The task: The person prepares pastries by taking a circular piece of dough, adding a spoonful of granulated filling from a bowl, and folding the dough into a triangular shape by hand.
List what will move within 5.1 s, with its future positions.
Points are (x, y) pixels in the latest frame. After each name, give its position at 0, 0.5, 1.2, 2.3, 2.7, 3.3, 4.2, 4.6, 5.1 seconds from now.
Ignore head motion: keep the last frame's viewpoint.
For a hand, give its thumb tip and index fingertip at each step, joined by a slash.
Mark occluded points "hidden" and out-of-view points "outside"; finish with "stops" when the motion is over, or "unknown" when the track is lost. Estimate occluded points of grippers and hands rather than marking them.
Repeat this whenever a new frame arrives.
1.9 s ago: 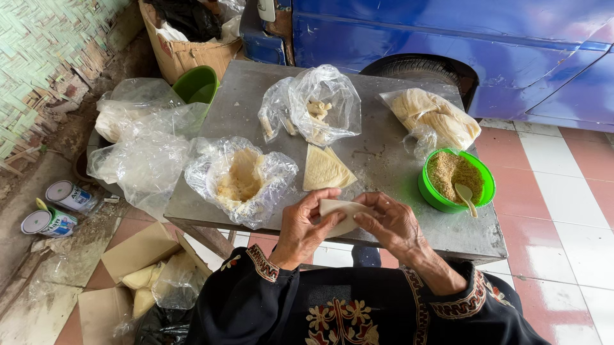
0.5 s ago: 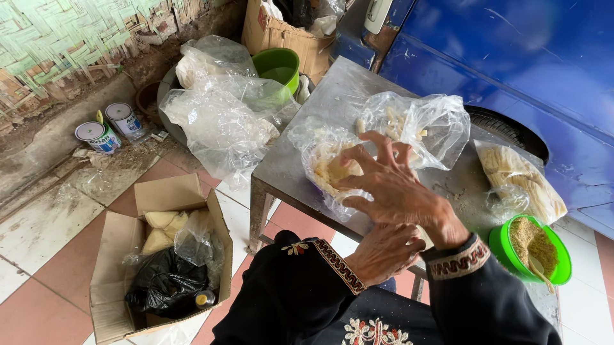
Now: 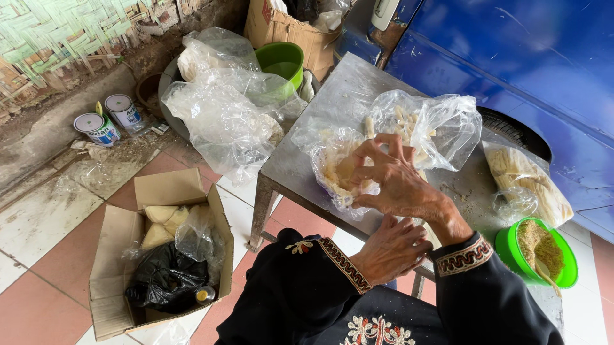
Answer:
left hand: (420, 263)/(422, 249) (429, 258)/(436, 241) (430, 271)/(429, 253) (437, 276)/(443, 265) stops
right hand: (354, 211)/(349, 186) (350, 212)/(352, 184) (464, 254)/(462, 236) (464, 254)/(463, 229) (470, 255)/(460, 236) (457, 256)/(458, 235) (470, 251)/(466, 247) (467, 238)/(459, 234) (469, 258)/(454, 236)

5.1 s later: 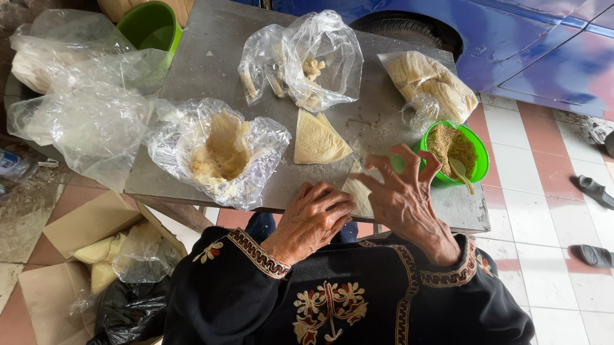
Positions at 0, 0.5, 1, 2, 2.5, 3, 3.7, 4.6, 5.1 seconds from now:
small plastic spoon: (460, 172) (460, 172) (460, 172) (479, 158) (391, 189) (385, 198) (453, 152) (457, 161) (457, 161)
left hand: (349, 219)/(353, 206) (348, 218)/(352, 206) (345, 216)/(351, 200) (340, 213)/(345, 186) (337, 209)/(339, 200) (339, 213)/(341, 195) (332, 206)/(340, 195) (340, 211)/(352, 195) (343, 218)/(347, 208)
right hand: (377, 188)/(355, 173) (383, 193)/(359, 171) (437, 190)/(445, 168) (517, 173)/(507, 169) (434, 190)/(421, 187) (416, 206)/(411, 204) (440, 187)/(457, 160) (361, 210)/(362, 199) (355, 222)/(360, 197)

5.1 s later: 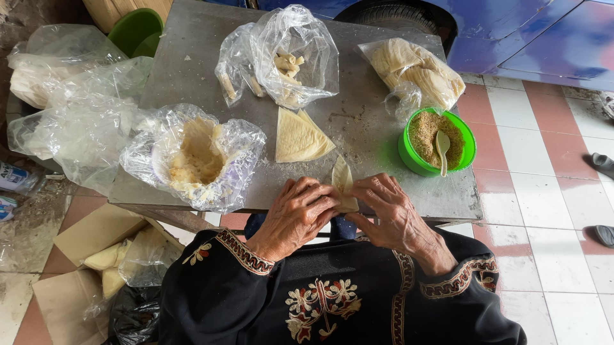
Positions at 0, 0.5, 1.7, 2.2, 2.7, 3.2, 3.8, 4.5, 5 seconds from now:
left hand: (334, 215)/(338, 204) (336, 206)/(336, 196) (334, 195)/(340, 184) (332, 187)/(333, 180) (331, 196)/(333, 186) (331, 192)/(333, 186) (336, 185)/(330, 186) (332, 190)/(332, 182) (331, 189)/(329, 183)
right hand: (346, 218)/(349, 193) (347, 222)/(346, 196) (351, 190)/(348, 184) (349, 190)/(350, 179) (351, 190)/(348, 183) (350, 190)/(347, 182) (350, 185)/(349, 180) (360, 193)/(346, 179) (350, 183)/(347, 175)

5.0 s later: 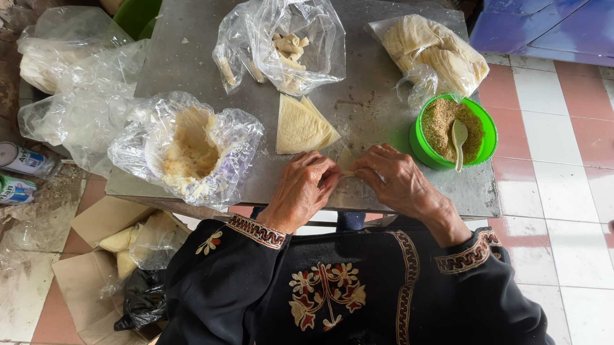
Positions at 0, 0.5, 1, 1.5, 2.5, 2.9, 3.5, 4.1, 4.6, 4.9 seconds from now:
triangular pastry wrapper: (347, 172) (345, 167) (347, 161) (348, 156) (347, 149) (347, 143) (341, 157) (328, 171) hidden hidden
left hand: (336, 178)/(333, 173) (335, 164)/(330, 162) (337, 172)/(339, 160) (333, 166)/(343, 151) (330, 166)/(339, 150) (323, 163)/(340, 131) (331, 169)/(338, 143) (327, 176)/(325, 164) (321, 196)/(320, 171) (323, 206)/(323, 176)
right hand: (356, 173)/(353, 165) (358, 169)/(352, 163) (358, 170)/(351, 160) (358, 162)/(351, 150) (365, 158)/(351, 145) (360, 157)/(352, 140) (345, 169)/(345, 151) (335, 181)/(337, 164) (321, 40)/(325, 22) (310, 142)/(305, 127)

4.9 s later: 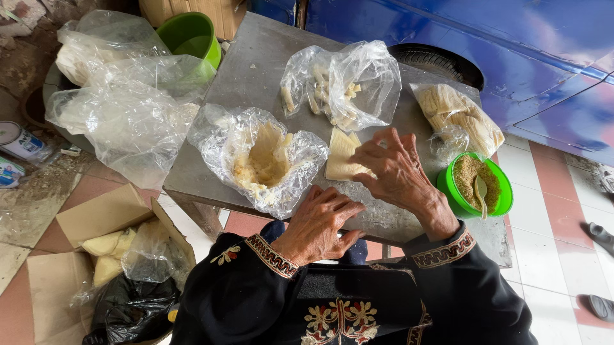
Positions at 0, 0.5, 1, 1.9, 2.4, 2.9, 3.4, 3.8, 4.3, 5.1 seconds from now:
thin triangular pastry wrapper: (343, 156) (347, 162) (357, 157) (373, 180) (373, 195) (422, 176) (389, 202) (379, 207) (371, 226) (372, 224)
curled pastry wrapper: hidden hidden (352, 160) (367, 178) (364, 188) (344, 160) (353, 158) (350, 162) stops
left hand: (358, 236)/(362, 208) (352, 217)/(352, 185) (356, 216)/(350, 178) (363, 191)/(350, 174) (369, 196)/(366, 188) (342, 169)/(341, 161) (367, 181)/(345, 143) (359, 232)/(359, 210) (369, 240)/(362, 224) (370, 236)/(373, 209)
right hand: (354, 176)/(353, 162) (358, 166)/(358, 160) (389, 152)/(377, 151) (387, 188)/(377, 186) (379, 210)/(371, 199) (436, 176)/(428, 173) (400, 228)/(395, 217) (392, 238)/(396, 220) (293, 201)/(279, 178) (277, 201)/(261, 188)

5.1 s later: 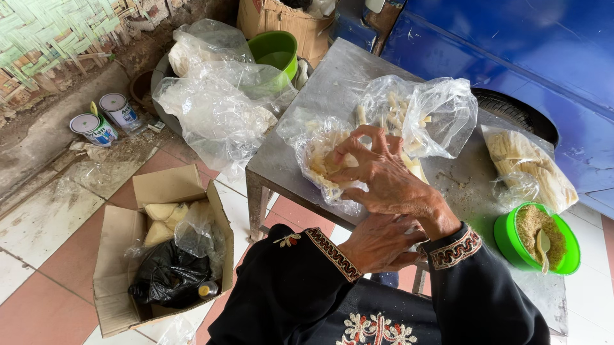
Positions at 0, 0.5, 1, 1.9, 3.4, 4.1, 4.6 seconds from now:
small plastic spoon: (543, 246) (543, 246) (543, 246) (543, 246) (560, 230) (555, 240) (567, 245)
thin triangular pastry wrapper: (429, 246) (431, 244) (446, 241) (448, 241) stops
left hand: (426, 257)/(434, 231) (422, 262)/(419, 242) (423, 258)/(426, 237) (426, 259)/(433, 242) stops
right hand: (344, 202)/(333, 187) (362, 207)/(357, 182) (463, 236)/(455, 221) (467, 239)/(451, 212) (572, 256)/(576, 248) (584, 261)/(585, 254) (608, 276)/(609, 271)

